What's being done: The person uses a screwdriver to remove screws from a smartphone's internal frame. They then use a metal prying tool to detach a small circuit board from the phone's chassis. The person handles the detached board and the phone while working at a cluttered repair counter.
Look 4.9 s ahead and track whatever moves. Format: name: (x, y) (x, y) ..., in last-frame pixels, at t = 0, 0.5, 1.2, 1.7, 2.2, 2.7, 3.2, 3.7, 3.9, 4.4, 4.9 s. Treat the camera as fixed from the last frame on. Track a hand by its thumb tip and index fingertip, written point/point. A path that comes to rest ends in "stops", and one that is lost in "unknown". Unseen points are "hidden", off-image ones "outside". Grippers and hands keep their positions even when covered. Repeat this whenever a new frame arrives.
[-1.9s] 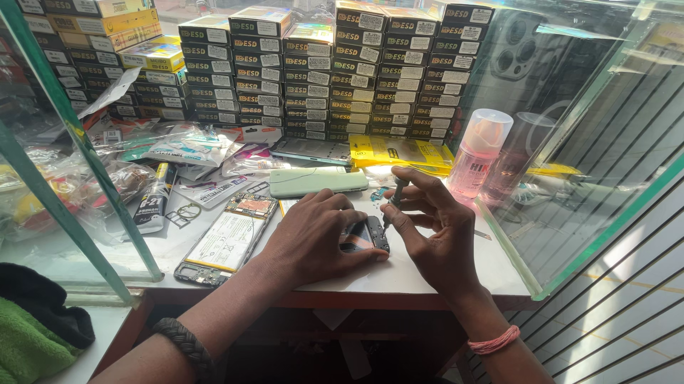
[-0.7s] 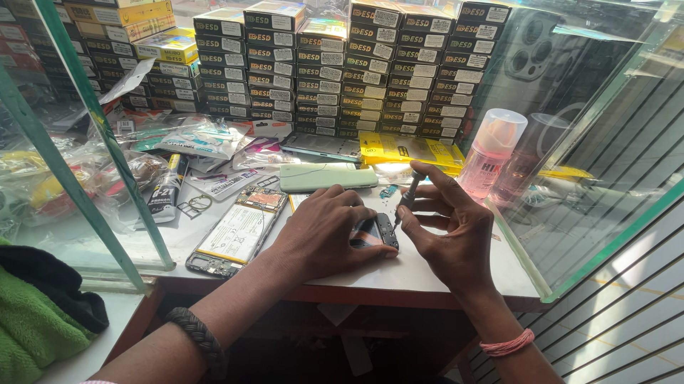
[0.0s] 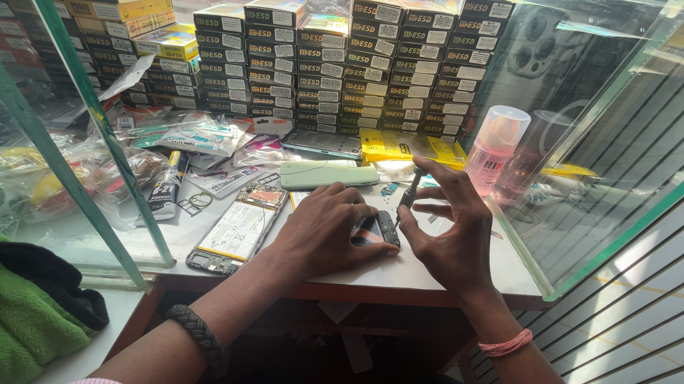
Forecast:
grey precision screwdriver: (409, 194) (409, 197) (410, 194) (406, 196) (408, 197) (411, 196) (411, 197) (429, 184) (432, 184) (443, 179) (478, 181)
open phone chassis with orange ribbon cable: (368, 233) (367, 233) (368, 232) (365, 233) (365, 233) (365, 233) (367, 234) (368, 233) (369, 233) (332, 228) (332, 228)
left hand: (394, 259)/(370, 217) (392, 259)/(367, 221) (394, 259)/(369, 220) (393, 260)/(369, 219) (394, 260)/(368, 218) (393, 259)/(368, 220) (393, 259)/(368, 219) (394, 261)/(368, 221) (396, 258)/(371, 220) (406, 215)/(399, 210) (403, 202)/(399, 199)
right hand: (401, 211)/(418, 160) (406, 211)/(420, 163) (400, 211)/(418, 159) (408, 214)/(416, 160) (421, 214)/(417, 157) (402, 212)/(420, 162) (402, 214)/(422, 165) (413, 197)/(444, 148) (419, 194)/(454, 151) (429, 188)/(467, 148) (463, 182)/(511, 149)

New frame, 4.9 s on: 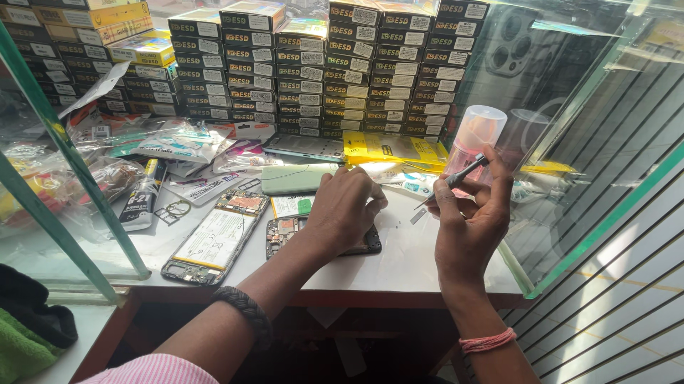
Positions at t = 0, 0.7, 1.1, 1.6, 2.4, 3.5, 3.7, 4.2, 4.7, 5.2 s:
grey precision screwdriver: (453, 181) (477, 193) (480, 197) (429, 200) (424, 203) hidden hidden (401, 204) stops
open phone chassis with orange ribbon cable: (299, 236) (299, 236) (299, 236) (299, 236) (299, 236) (334, 235) stops
thin metal prying blade: (418, 215) (418, 215) (417, 227) (407, 277) hidden (383, 200) (382, 203) (382, 222) stops
left hand: (383, 205)/(379, 202) (402, 225)/(399, 217) (422, 264)/(402, 249) (394, 298)/(397, 294) (361, 216)/(369, 187) (364, 264)/(336, 202) (367, 264)/(340, 205) (369, 265)/(334, 206) stops
right hand: (439, 183)/(484, 148) (479, 190)/(484, 164) (483, 188)/(487, 166) (418, 200)/(430, 190) (411, 198)/(422, 186) (394, 202)/(392, 200) (393, 208)/(393, 205) (390, 215)/(395, 216) (390, 217)/(396, 219) (394, 216)/(398, 213)

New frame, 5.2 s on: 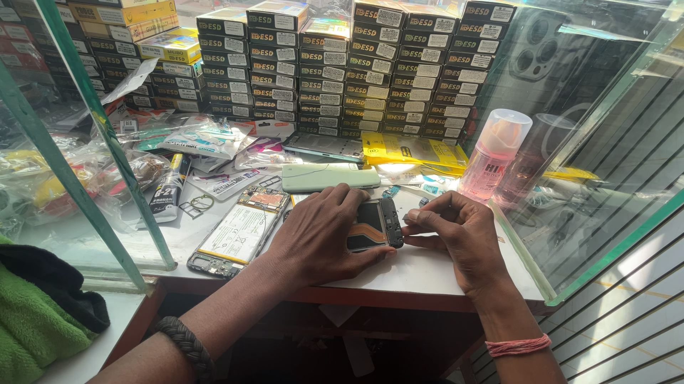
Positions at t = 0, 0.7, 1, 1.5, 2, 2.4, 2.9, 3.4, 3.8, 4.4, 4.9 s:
thin metal prying blade: (404, 225) (402, 228) (398, 230) (397, 231) (396, 231) (398, 229) (400, 223) (417, 207) (420, 212) (425, 219) (425, 219)
left hand: (391, 260)/(355, 205) (389, 257)/(354, 203) (386, 260)/(352, 205) (386, 257)/(348, 207) (387, 261)/(348, 213) (388, 260)/(356, 205) (392, 264)/(367, 206) (393, 267)/(357, 215) (394, 263)/(365, 208) (392, 244)/(385, 225) (376, 232)/(387, 221)
right hand: (417, 215)/(420, 213) (411, 221)/(418, 223) (402, 225)/(411, 226) (395, 229)/(402, 233) (405, 230)/(407, 228) (410, 228)/(411, 227) (410, 224)/(414, 225) (421, 208)/(428, 211) (430, 213)/(431, 205) (407, 219)/(415, 202) (406, 218)/(399, 198)

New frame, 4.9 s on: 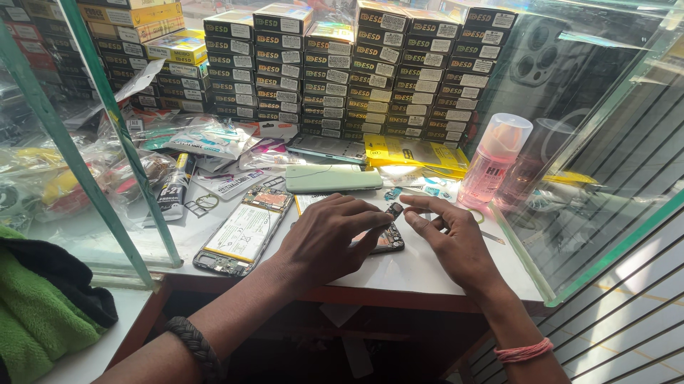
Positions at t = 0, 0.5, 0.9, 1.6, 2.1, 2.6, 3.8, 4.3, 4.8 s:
open phone chassis with orange ribbon cable: (374, 240) (374, 240) (374, 240) (367, 235) (364, 234) (350, 234) (348, 235) (357, 238) (358, 237)
small black circuit board: (393, 212) (416, 216) (437, 247) stops
left hand: (378, 232)/(389, 222) (356, 216)/(375, 204) (349, 209)/(358, 204) (387, 261)/(370, 216) (375, 253)/(367, 208) (330, 174)/(341, 163) (304, 260)/(311, 199) (316, 266)/(324, 196) (320, 212)/(314, 211)
right hand: (408, 219)/(401, 199) (437, 208)/(434, 202) (431, 226)/(427, 213) (424, 225)/(424, 212) (432, 234)/(424, 211) (451, 214)/(455, 200) (384, 247)/(397, 215) (380, 269)/(383, 215) (378, 275)/(384, 205)

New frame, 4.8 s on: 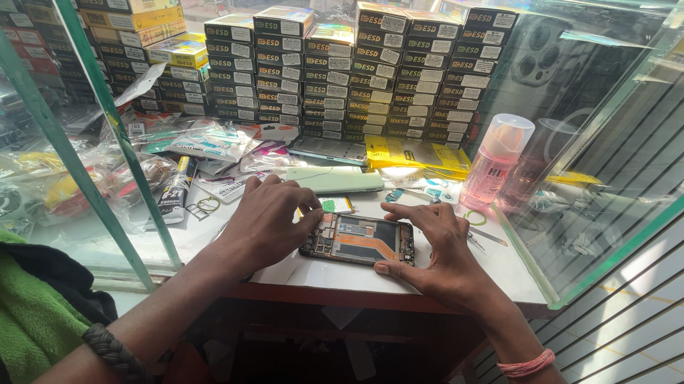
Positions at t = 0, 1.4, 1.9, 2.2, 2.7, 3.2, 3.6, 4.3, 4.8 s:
open phone chassis with orange ribbon cable: (358, 240) (371, 233) (362, 238) (363, 239) (366, 226) (369, 223) (364, 219) (371, 233) (370, 238)
left hand: (320, 216)/(315, 214) (338, 199)/(338, 195) (338, 199)/(337, 196) (339, 200)/(338, 196) (317, 180)/(326, 176) (343, 215)/(329, 189) (337, 196)/(333, 169) (353, 203)/(351, 189) (354, 206)/(351, 193)
right hand: (378, 278)/(385, 208) (386, 264)/(394, 207) (356, 212)/(359, 212) (357, 213)/(358, 207) (378, 195)/(372, 197) (381, 194)/(379, 191) (379, 198)/(375, 194) (375, 207)/(373, 201) (372, 211)/(370, 206)

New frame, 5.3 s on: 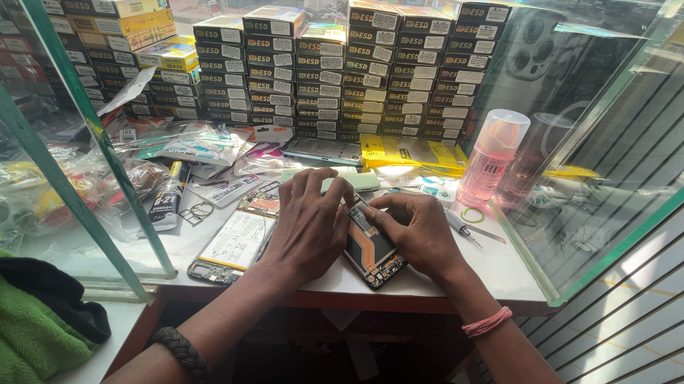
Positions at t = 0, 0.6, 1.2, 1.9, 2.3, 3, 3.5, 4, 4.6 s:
open phone chassis with orange ribbon cable: (368, 241) (367, 241) (366, 227) (366, 226) (367, 231) (366, 224) stops
left hand: (345, 210)/(345, 195) (347, 215)/(347, 194) (337, 206)/(338, 189) (341, 214)/(345, 199) (342, 218)/(343, 199) (338, 214)/(344, 201) (325, 197)/(325, 175) (341, 207)/(325, 178) (344, 212)/(332, 172)
right hand: (369, 213)/(367, 208) (369, 212)/(367, 206) (376, 205)/(373, 200) (377, 204)/(375, 199) (376, 206)/(371, 203) (380, 203)/(378, 198) stops

